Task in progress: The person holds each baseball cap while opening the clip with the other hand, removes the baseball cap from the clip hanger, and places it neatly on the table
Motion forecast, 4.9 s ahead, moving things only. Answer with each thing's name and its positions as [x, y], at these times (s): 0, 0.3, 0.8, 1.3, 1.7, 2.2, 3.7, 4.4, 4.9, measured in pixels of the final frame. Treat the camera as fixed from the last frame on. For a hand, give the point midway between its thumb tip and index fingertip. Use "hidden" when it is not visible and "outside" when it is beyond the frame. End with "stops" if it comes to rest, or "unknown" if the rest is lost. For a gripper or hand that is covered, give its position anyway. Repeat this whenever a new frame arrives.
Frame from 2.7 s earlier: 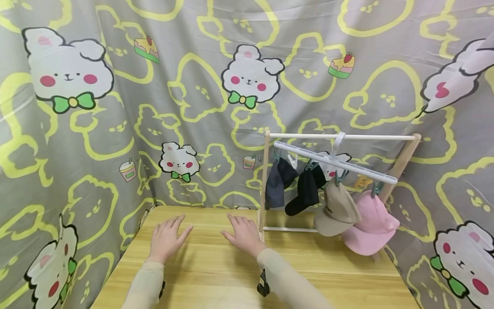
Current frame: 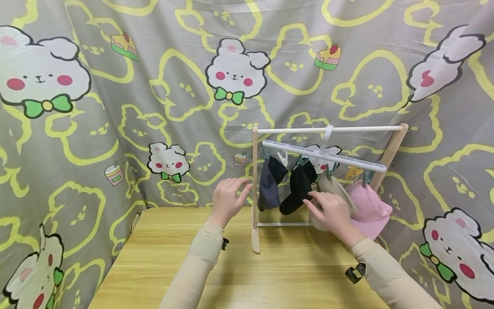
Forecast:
pink baseball cap: [370, 211] [370, 211] [370, 211] [370, 211] [370, 211] [362, 216] [366, 217] [364, 219] [361, 221]
left hand: [251, 184] [254, 179] [261, 167] [267, 153] [272, 147] [278, 138] [281, 137] [279, 137] [275, 138]
right hand: [308, 198] [318, 192] [340, 176] [364, 155] [380, 137] [387, 130] [389, 126] [388, 128] [385, 128]

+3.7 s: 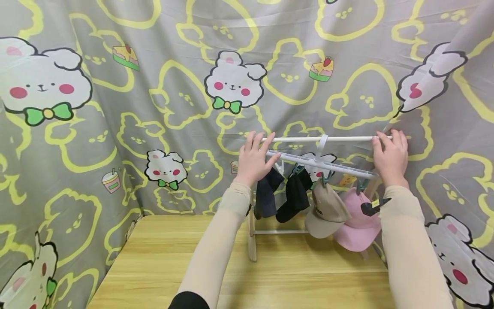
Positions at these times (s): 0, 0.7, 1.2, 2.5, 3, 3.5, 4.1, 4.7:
wooden rack with white rails: [320, 187] [318, 188] [315, 189] [296, 188] [286, 187] [276, 187] [266, 186] [252, 186]
pale gray clip hanger: [319, 163] [318, 163] [315, 163] [296, 164] [286, 163] [277, 162] [266, 163] [251, 162]
pink baseball cap: [358, 221] [357, 223] [354, 224] [339, 224] [328, 223] [319, 220] [309, 221] [296, 219]
left hand: [277, 144] [276, 145] [272, 146] [251, 145] [242, 144] [232, 143] [220, 143] [203, 142]
right hand: [380, 134] [379, 136] [377, 137] [356, 136] [345, 136] [334, 135] [321, 135] [304, 137]

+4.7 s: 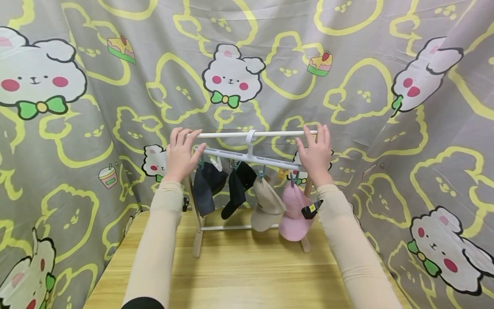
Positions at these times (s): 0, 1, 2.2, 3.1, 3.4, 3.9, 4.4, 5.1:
wooden rack with white rails: [251, 181] [235, 181] stops
pale gray clip hanger: [250, 157] [234, 158] stops
pink baseball cap: [296, 212] [279, 213] [274, 210] [275, 216] stops
left hand: [202, 138] [185, 137] [183, 136] [184, 153] [185, 163] [185, 178] [189, 191] [208, 202]
right hand: [303, 132] [286, 132] [286, 135] [287, 147] [286, 153] [280, 165] [276, 176] [280, 183]

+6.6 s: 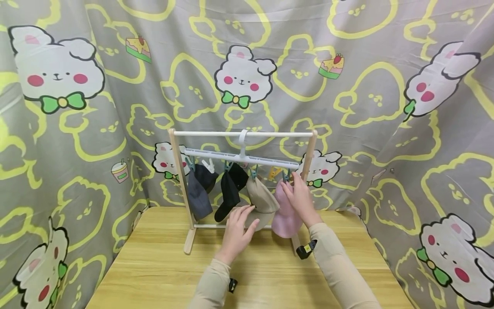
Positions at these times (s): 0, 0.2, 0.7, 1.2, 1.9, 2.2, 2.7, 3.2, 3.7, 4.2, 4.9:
pink baseball cap: [286, 212] [286, 212] [286, 212] [286, 212] [286, 212] [286, 212] [288, 226] [290, 226] [294, 227] stops
left hand: [257, 215] [260, 217] [269, 220] [282, 227] [283, 224] [281, 223] [279, 218] [281, 212] [287, 210] stops

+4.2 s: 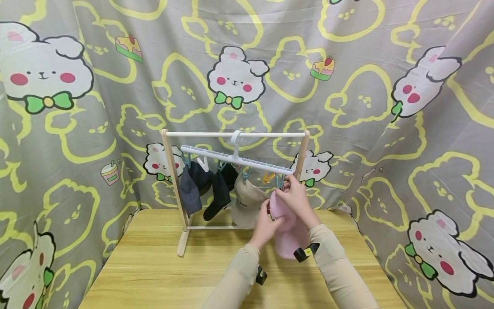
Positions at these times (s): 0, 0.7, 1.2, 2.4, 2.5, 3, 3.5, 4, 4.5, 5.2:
left hand: [279, 209] [280, 209] [280, 210] [276, 213] [276, 213] [274, 213] [273, 213] stops

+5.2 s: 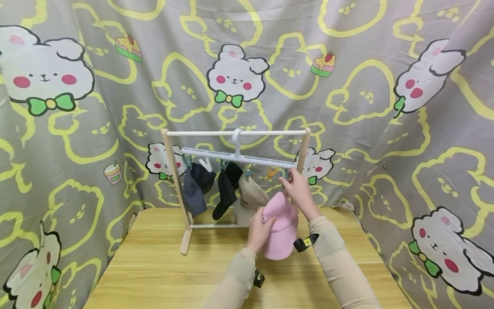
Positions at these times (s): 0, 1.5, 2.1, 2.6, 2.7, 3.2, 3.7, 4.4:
pink baseball cap: [280, 226] [276, 231] [270, 238] [262, 242] [261, 243] [251, 247] [244, 249] [234, 252]
left hand: [275, 215] [271, 219] [266, 225] [258, 229] [257, 230] [248, 235] [241, 236] [231, 237]

